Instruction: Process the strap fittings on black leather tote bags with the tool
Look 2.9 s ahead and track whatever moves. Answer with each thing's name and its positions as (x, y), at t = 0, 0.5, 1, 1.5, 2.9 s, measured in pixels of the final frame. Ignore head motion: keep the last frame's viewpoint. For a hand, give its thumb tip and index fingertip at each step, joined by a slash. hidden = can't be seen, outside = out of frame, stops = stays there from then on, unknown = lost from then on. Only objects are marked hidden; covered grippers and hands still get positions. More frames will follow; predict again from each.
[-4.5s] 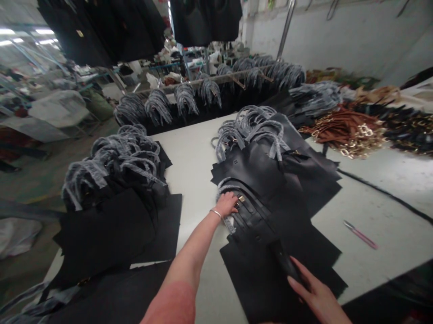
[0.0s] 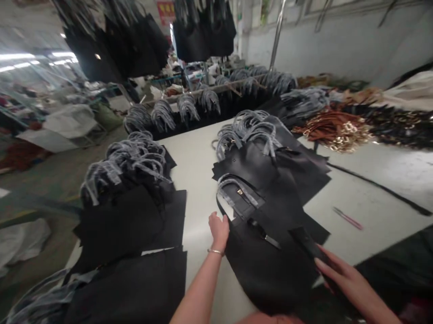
black handheld tool with hose: (314, 253) (287, 235) (276, 224) (277, 224) (262, 230)
right hand: (316, 257)/(315, 247) (281, 231)/(279, 224) (270, 220)/(270, 214) (271, 221)/(271, 213) (253, 225)/(252, 220)

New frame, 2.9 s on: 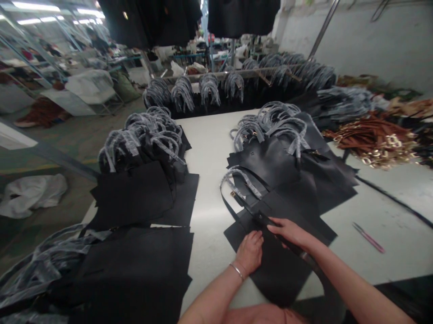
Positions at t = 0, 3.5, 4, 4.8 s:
black handheld tool with hose: (276, 230) hidden (281, 250) (278, 228)
black leather tote panel with strap: (274, 256) (203, 226) (127, 200) (138, 202)
black leather tote panel with strap: hidden (232, 210) (232, 210) (281, 226)
left hand: (260, 248)/(266, 238) (194, 195)/(196, 190) (171, 176)/(170, 171) (267, 245)/(270, 235)

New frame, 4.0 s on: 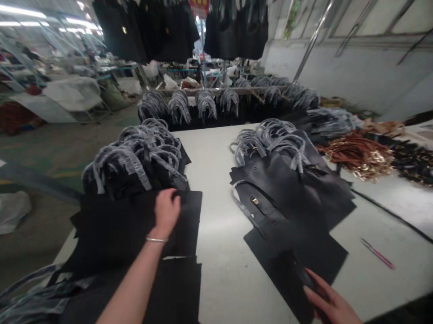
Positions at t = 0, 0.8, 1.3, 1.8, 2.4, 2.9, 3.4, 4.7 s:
black handheld tool with hose: (306, 281) (298, 253) (283, 251) (275, 253) (290, 244) (307, 252) (299, 244) (295, 231)
black leather tote panel with strap: (122, 230) (138, 230) stops
black leather tote panel with strap: (294, 263) (307, 254) (312, 254) (308, 254) (306, 249) (304, 242) (304, 238) (299, 234)
left hand: (177, 198)/(175, 192) (287, 274)/(288, 261) (286, 277)/(286, 269) (285, 279)/(284, 271) (269, 251)/(273, 244) (257, 202)/(256, 202) (262, 222)/(260, 210) (263, 222)/(262, 215)
right hand: (306, 283)/(305, 270) (286, 242)/(279, 240) (278, 246)/(269, 240) (271, 253)/(265, 245) (289, 242)/(284, 235) (304, 249)/(301, 241) (296, 239)/(291, 234) (290, 226)/(285, 223)

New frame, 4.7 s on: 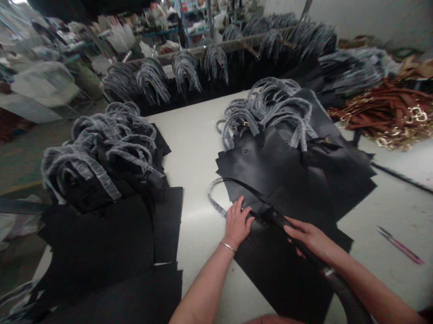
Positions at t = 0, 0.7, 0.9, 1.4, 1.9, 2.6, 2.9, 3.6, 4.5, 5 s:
black handheld tool with hose: (290, 229) (332, 227) (391, 252) (391, 264) (340, 256) (281, 269) (275, 260) (279, 253) (332, 270) (346, 267)
black leather tote panel with strap: (288, 257) (288, 260) (283, 255) (286, 255) (291, 261) (294, 261) (292, 261) (288, 261) (279, 238) (396, 240)
left hand: (253, 218)/(252, 210) (252, 217)/(252, 209) (252, 217)/(251, 209) (253, 218)/(254, 213) (232, 225)/(233, 217) (244, 248)/(250, 252) (243, 245)/(251, 252) (257, 257)/(259, 254) (259, 212)/(252, 204) (283, 207)/(293, 211)
right hand: (283, 225)/(279, 217) (322, 213)/(319, 204) (382, 241)/(379, 230) (387, 247)/(379, 243) (342, 264)/(332, 243) (286, 275)/(271, 252) (281, 270)/(267, 248) (286, 263)/(274, 242) (331, 273)/(316, 250) unknown

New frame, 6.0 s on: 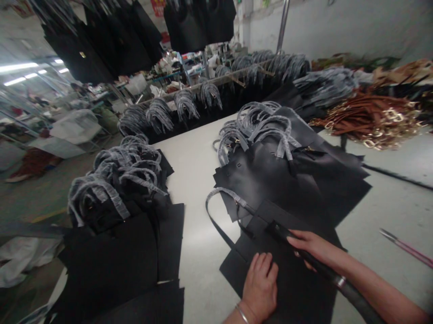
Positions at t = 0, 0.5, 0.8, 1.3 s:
black handheld tool with hose: (294, 243) (277, 244) (265, 244) (268, 266)
left hand: (275, 280)/(278, 264) (275, 281)/(279, 265) (276, 281)/(280, 266) (281, 293)/(283, 287)
right hand: (285, 236)/(280, 232) (281, 249)/(277, 238) (263, 248)/(263, 239) (267, 271)/(264, 257)

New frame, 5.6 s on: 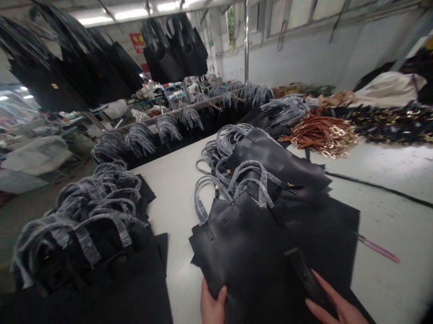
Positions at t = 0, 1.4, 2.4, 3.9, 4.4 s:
black handheld tool with hose: (309, 281) (292, 283) (259, 291) hidden hidden
black leather tote panel with strap: (247, 265) outside outside outside outside
left hand: (218, 286)/(209, 273) (268, 283)/(256, 260) (227, 298)/(214, 279) outside/(221, 322) outside/(176, 291)
right hand: (312, 297)/(310, 272) (289, 290)/(285, 270) (254, 300)/(254, 278) unknown

